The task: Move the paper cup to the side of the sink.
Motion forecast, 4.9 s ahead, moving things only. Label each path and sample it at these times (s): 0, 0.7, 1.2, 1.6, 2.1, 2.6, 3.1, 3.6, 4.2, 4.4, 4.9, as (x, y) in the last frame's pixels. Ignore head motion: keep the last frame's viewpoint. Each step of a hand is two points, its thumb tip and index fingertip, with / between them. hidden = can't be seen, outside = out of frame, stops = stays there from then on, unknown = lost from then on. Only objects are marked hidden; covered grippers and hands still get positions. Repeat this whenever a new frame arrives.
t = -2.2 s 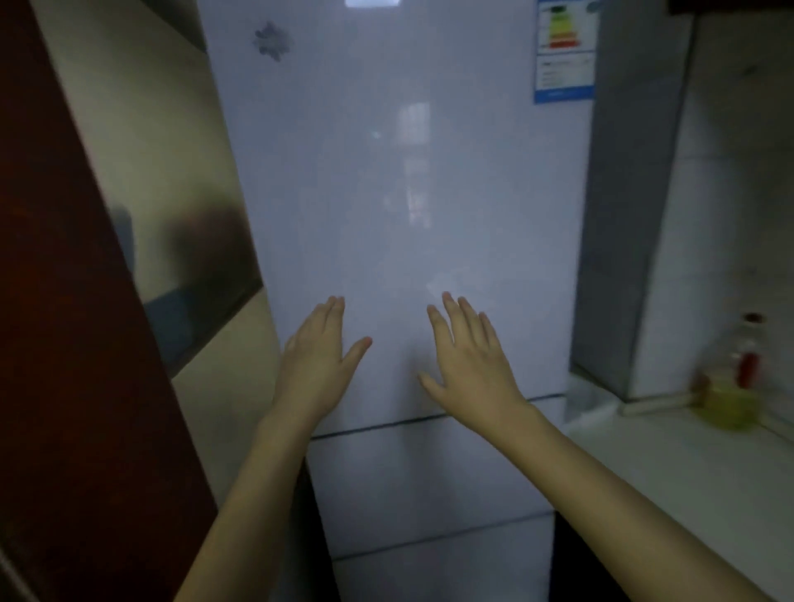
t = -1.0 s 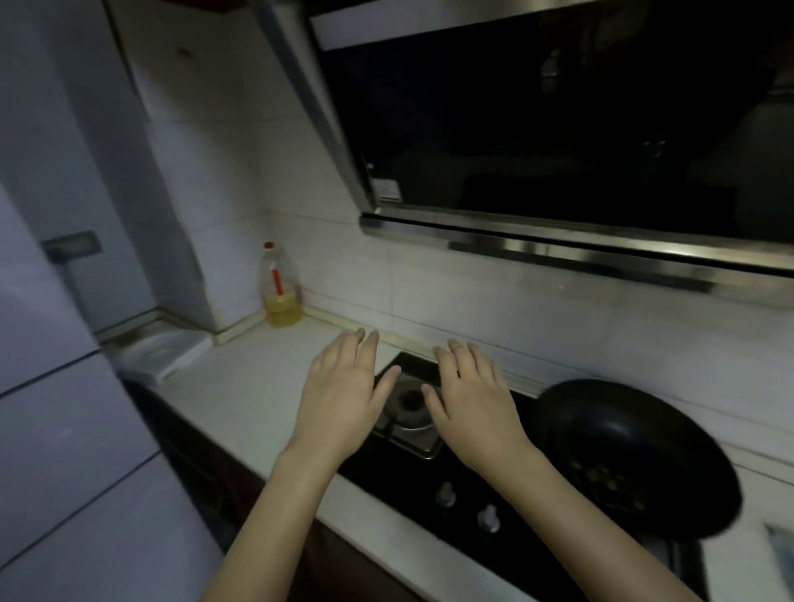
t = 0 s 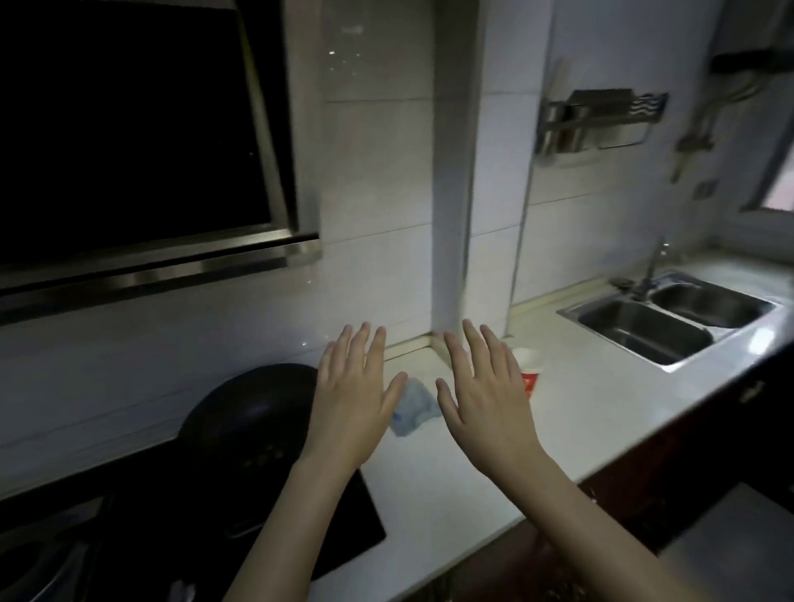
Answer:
red and white paper cup: (527, 372) (527, 372) (527, 372) (527, 372) (527, 372) (524, 369) (521, 370) (524, 371) (540, 359) (545, 350) (576, 327)
left hand: (401, 368)/(379, 332) (619, 317)/(589, 284) (545, 286)/(523, 265) (537, 298)/(516, 281) (530, 340)/(503, 328) (550, 374)/(509, 351) (547, 368)/(513, 357) (548, 364)/(518, 356) (564, 354)/(533, 342) (571, 346)/(540, 332) (602, 324)/(571, 310)
right hand: (448, 378)/(458, 340) (666, 331)/(673, 305) (585, 296)/(594, 275) (574, 295)/(581, 276) (552, 337)/(551, 319) (548, 361)/(531, 349) (548, 369)/(533, 359) (553, 375)/(541, 370) (563, 375)/(550, 371) (571, 367)/(556, 365) (596, 340)/(591, 338)

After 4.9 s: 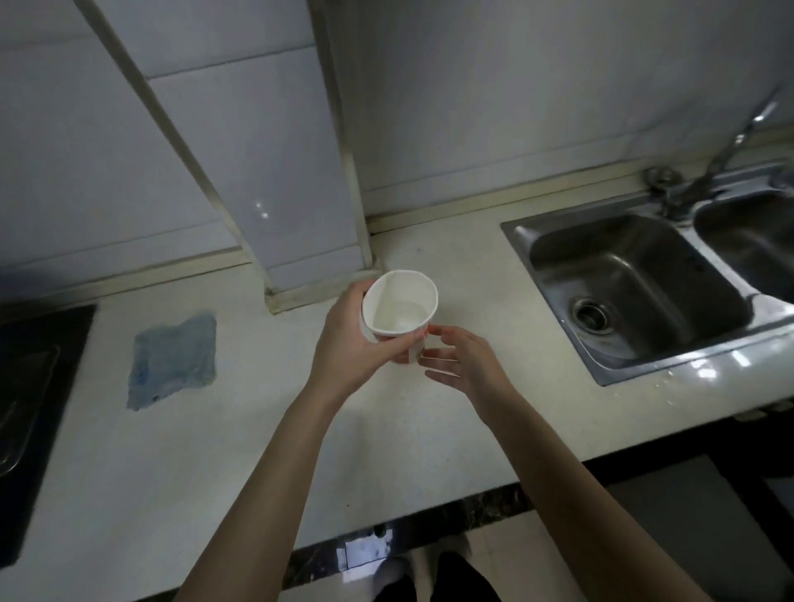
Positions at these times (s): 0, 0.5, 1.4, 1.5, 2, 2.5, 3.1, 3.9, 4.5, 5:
red and white paper cup: (401, 312) (531, 340) outside outside outside outside outside outside outside outside
left hand: (423, 331)/(385, 282) (550, 378)/(525, 297) outside outside outside outside outside outside outside outside
right hand: (442, 337)/(429, 333) (563, 384)/(547, 375) outside outside outside outside outside outside outside outside

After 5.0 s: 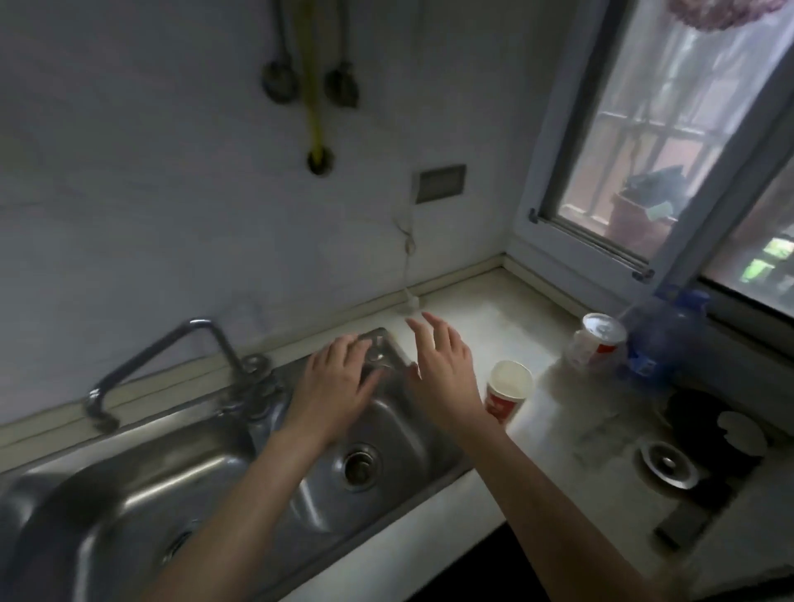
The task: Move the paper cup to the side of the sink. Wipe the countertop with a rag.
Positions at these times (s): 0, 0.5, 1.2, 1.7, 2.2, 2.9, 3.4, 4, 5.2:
left hand: (378, 366)/(363, 345) (93, 501)/(85, 457) outside unknown
right hand: (407, 362)/(412, 314) (166, 501)/(153, 437) outside outside unknown

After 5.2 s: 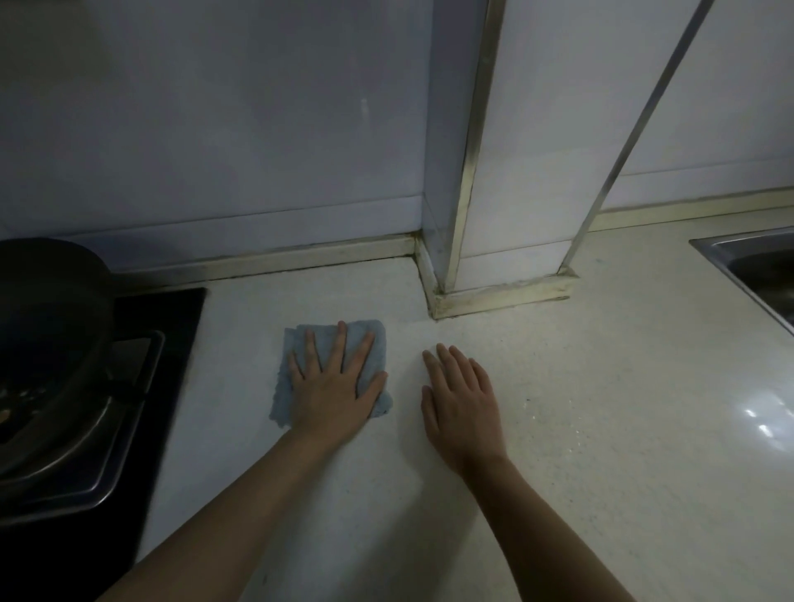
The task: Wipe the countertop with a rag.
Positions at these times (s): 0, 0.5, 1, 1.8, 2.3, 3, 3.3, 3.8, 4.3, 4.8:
blue rag: (331, 369) (293, 367) (253, 341) (282, 329) (353, 304) (309, 319) (279, 368) (332, 386) (298, 424) (228, 486)
left hand: (385, 373)/(365, 325) (330, 357)/(313, 322) (280, 326)/(270, 290) (311, 330)/(318, 296) (385, 304)/(391, 273) (345, 308)/(344, 273) (303, 369)/(313, 329) (378, 386)/(377, 343) (360, 435)/(346, 380) (288, 496)/(273, 443)
right hand: (426, 387)/(433, 356) (405, 361)/(415, 332) (390, 354)/(390, 329) (393, 334)/(394, 313) (391, 330)/(395, 308) (397, 331)/(397, 308) (400, 335)/(397, 315) (414, 329)/(401, 305) (454, 411)/(444, 377) (420, 461)/(407, 419)

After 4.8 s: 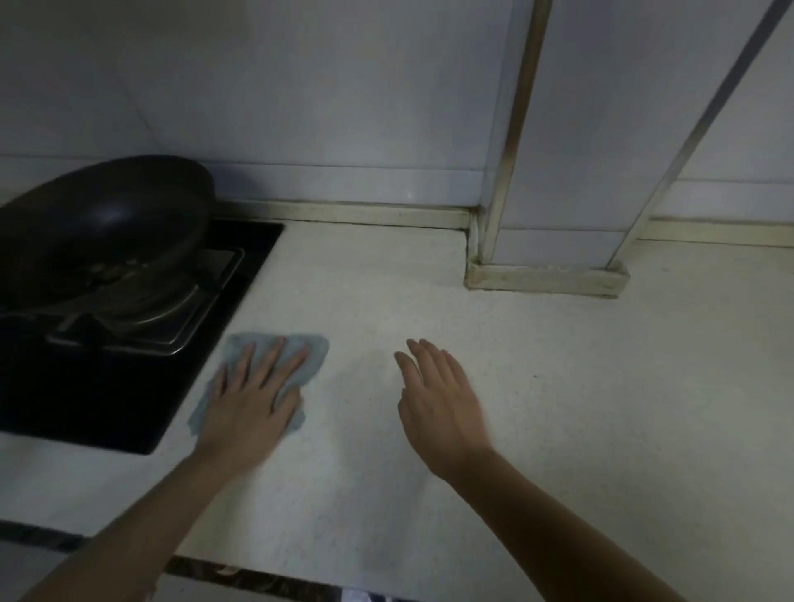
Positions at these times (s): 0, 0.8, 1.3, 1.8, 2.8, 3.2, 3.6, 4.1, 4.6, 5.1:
blue rag: (258, 381) (221, 441) (327, 473) (448, 400) (593, 454) (594, 433) (511, 488) (487, 514) (491, 526) (251, 510)
left hand: (295, 393)/(296, 351) (258, 446)/(266, 397) (354, 504)/(377, 456) (495, 410)/(494, 359) (639, 493)/(643, 452) (656, 459)/(647, 405) (551, 511)/(561, 456) (546, 530)/(540, 460) (534, 559)/(539, 498) (294, 526)/(288, 451)
right hand: (407, 393)/(407, 360) (365, 431)/(367, 396) (429, 424)/(429, 378) (623, 460)/(624, 425) (695, 447)/(705, 402) (713, 446)/(708, 410) (691, 455)/(680, 413) (702, 536)/(690, 482) (622, 527)/(615, 469) (548, 509)/(538, 460)

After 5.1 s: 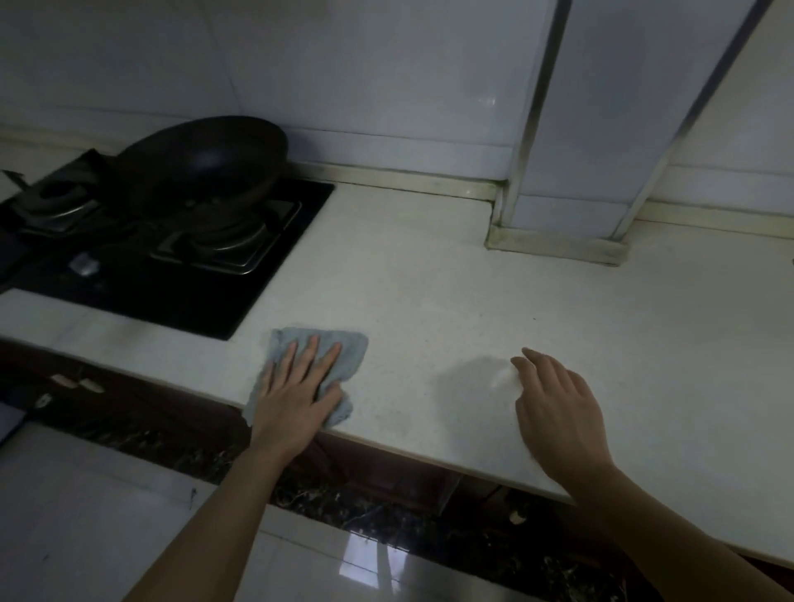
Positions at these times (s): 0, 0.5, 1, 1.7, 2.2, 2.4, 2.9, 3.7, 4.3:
blue rag: (305, 372) (506, 390) (532, 316) (543, 280) (551, 312) (559, 297) (670, 343) (691, 292) (751, 267)
left hand: (336, 386)/(334, 341) (571, 431)/(562, 384) (572, 322)/(554, 290) (580, 291)/(558, 255) (582, 327)/(572, 301) (599, 308)/(575, 286) (709, 372)/(715, 341) (722, 306)/(714, 278) outside/(786, 255)
right hand: (529, 403)/(527, 369) (559, 382)/(569, 352) (650, 358)/(646, 333) (665, 309)/(658, 287) (673, 306)/(673, 283) (714, 299)/(717, 274) outside outside outside

